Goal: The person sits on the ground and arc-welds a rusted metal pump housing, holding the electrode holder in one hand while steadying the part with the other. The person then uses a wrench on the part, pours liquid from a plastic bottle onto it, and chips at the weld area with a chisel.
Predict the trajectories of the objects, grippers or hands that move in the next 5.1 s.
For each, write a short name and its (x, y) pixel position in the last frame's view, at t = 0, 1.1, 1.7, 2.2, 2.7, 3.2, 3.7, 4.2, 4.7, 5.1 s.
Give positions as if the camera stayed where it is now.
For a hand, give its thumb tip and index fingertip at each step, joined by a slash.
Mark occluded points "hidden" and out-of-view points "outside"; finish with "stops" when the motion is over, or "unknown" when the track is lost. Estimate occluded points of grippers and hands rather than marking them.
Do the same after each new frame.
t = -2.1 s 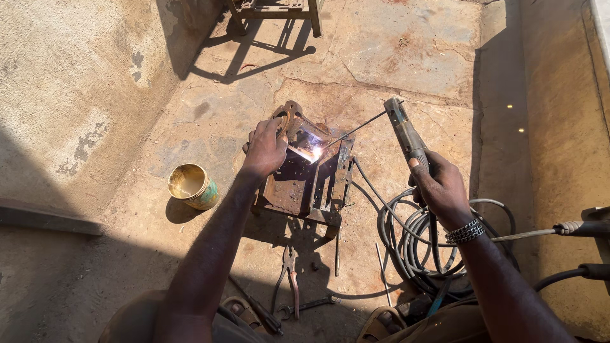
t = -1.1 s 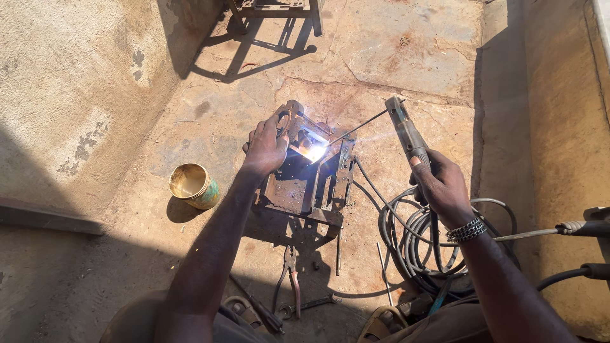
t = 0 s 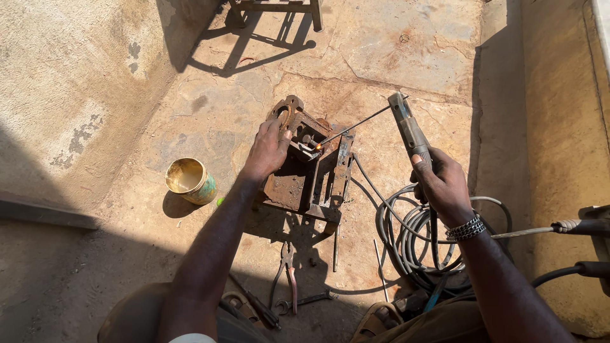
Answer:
rusted metal pump housing: (300, 131) (299, 141) (297, 145) (297, 146) (297, 145) (295, 145) (296, 145) (295, 144) (295, 142) (290, 141)
left hand: (289, 132)/(278, 117) (308, 121)/(288, 128) (301, 114)/(283, 108) (302, 116)/(283, 108) (302, 117)/(283, 107) (300, 116)/(281, 106) (301, 118)/(282, 107) (300, 116)/(280, 106) (286, 112)/(267, 99) (277, 148)/(266, 127)
right hand: (414, 158)/(412, 154) (415, 154)/(414, 147) (405, 157)/(407, 149) (402, 159)/(407, 149) (403, 157)/(406, 148) (401, 156)/(405, 147) (401, 155)/(405, 146) (406, 152)/(405, 147) (413, 149)/(413, 141) (413, 165)/(419, 148)

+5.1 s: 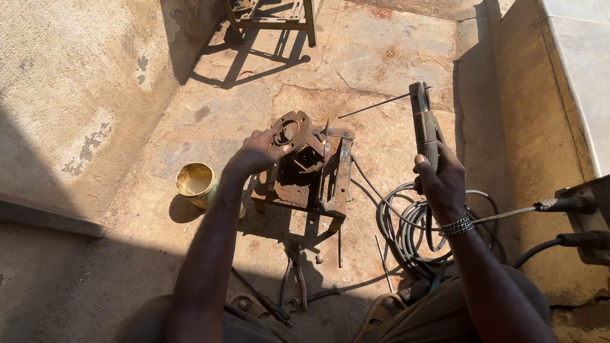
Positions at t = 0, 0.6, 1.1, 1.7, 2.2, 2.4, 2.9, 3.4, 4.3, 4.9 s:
welding electrode holder with rod: (425, 130) (418, 169) (416, 159) (409, 161) (375, 163) (371, 163) (369, 171) (372, 156) (383, 179) (380, 162)
rusted metal pump housing: (301, 142) (303, 144) (305, 153) (308, 152) (305, 150) (305, 151) (305, 149) stops
left hand: (290, 149)/(277, 130) (290, 139)/(295, 134) (307, 130)/(292, 132) (302, 120)/(292, 139) (298, 123)/(284, 139) (298, 129)/(286, 144) (298, 139)/(280, 145) (287, 165)/(266, 149) (269, 212)/(256, 179) (279, 219)/(269, 187)
right hand: (418, 158)/(422, 144) (414, 198)/(433, 168) (411, 190)/(426, 164) (402, 189)/(416, 164) (374, 191)/(388, 167) (371, 192)/(384, 168) (371, 199)/(385, 175) (377, 185)/(387, 160) (388, 200)/(398, 175) (386, 186)/(394, 163)

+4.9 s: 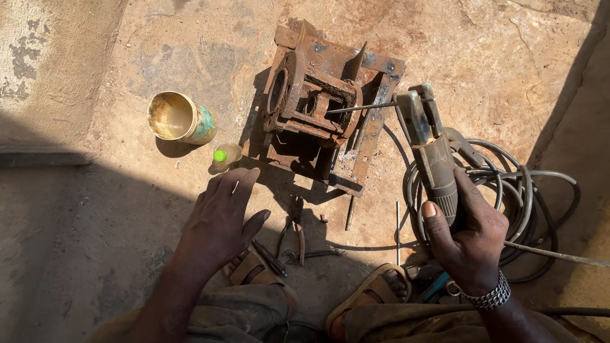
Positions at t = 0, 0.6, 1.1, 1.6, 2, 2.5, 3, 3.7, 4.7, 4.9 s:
welding electrode holder with rod: (432, 157) (452, 153) (464, 191) (433, 182) (409, 144) (404, 134) (399, 132) stops
rusted metal pump housing: (312, 101) (315, 101) (314, 123) (313, 143) (309, 96) stops
left hand: (266, 214)/(254, 168) (300, 125)/(284, 98) unknown
right hand: (428, 204)/(455, 165) (445, 200)/(471, 164) (443, 222)/(470, 176) (421, 209)/(451, 175) (406, 188)/(434, 152) (403, 179)/(428, 143) (398, 177)/(421, 141) stops

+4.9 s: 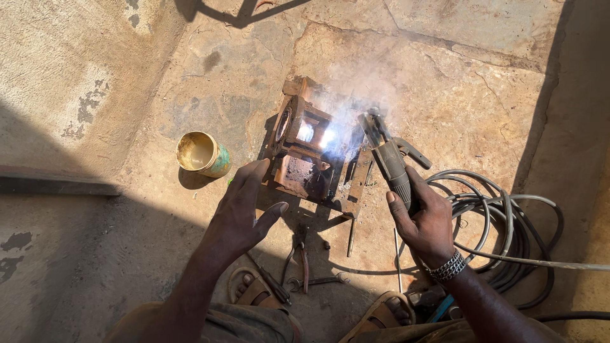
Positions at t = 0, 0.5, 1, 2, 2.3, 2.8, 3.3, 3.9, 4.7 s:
welding electrode holder with rod: (387, 157) (460, 141) (487, 176) (484, 189) (480, 191) (451, 179) (438, 179) (430, 176) (441, 154)
rusted metal pump housing: (309, 131) (309, 131) (314, 130) (321, 128) (317, 114) (320, 120) stops
left hand: (286, 207)/(266, 158) (280, 205)/(272, 157) (304, 131)/(293, 117) (313, 118)/(300, 104) (318, 112)/(302, 104) (322, 104)/(308, 101) (304, 102)/(292, 92) (299, 117)/(290, 102) (311, 103)/(298, 93)
right hand: (390, 196)/(408, 166) (450, 190)/(461, 157) (461, 224)/(477, 193) (460, 232)/(472, 204) (457, 234)/(471, 206) (436, 222)/(448, 195) (427, 219)/(440, 190) (418, 216)/(436, 187) (424, 195)/(443, 168)

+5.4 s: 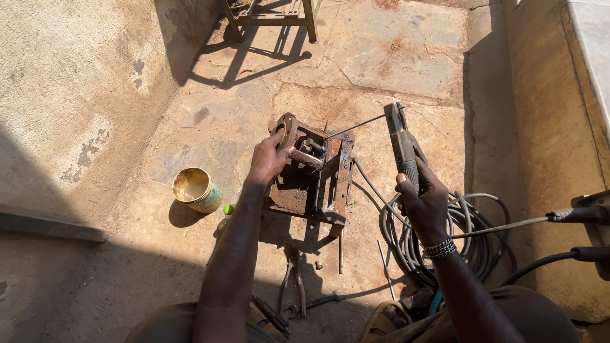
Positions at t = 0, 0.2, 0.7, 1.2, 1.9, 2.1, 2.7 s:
welding electrode holder with rod: (401, 145) (403, 150) (402, 154) (400, 155) stops
left hand: (293, 148)/(281, 127) (293, 151)/(283, 128) (292, 142)/(277, 127) (283, 126)/(278, 119) (288, 130)/(280, 123) stops
right hand: (400, 177)/(409, 155) (402, 184)/(410, 160) (401, 188)/(412, 163) stops

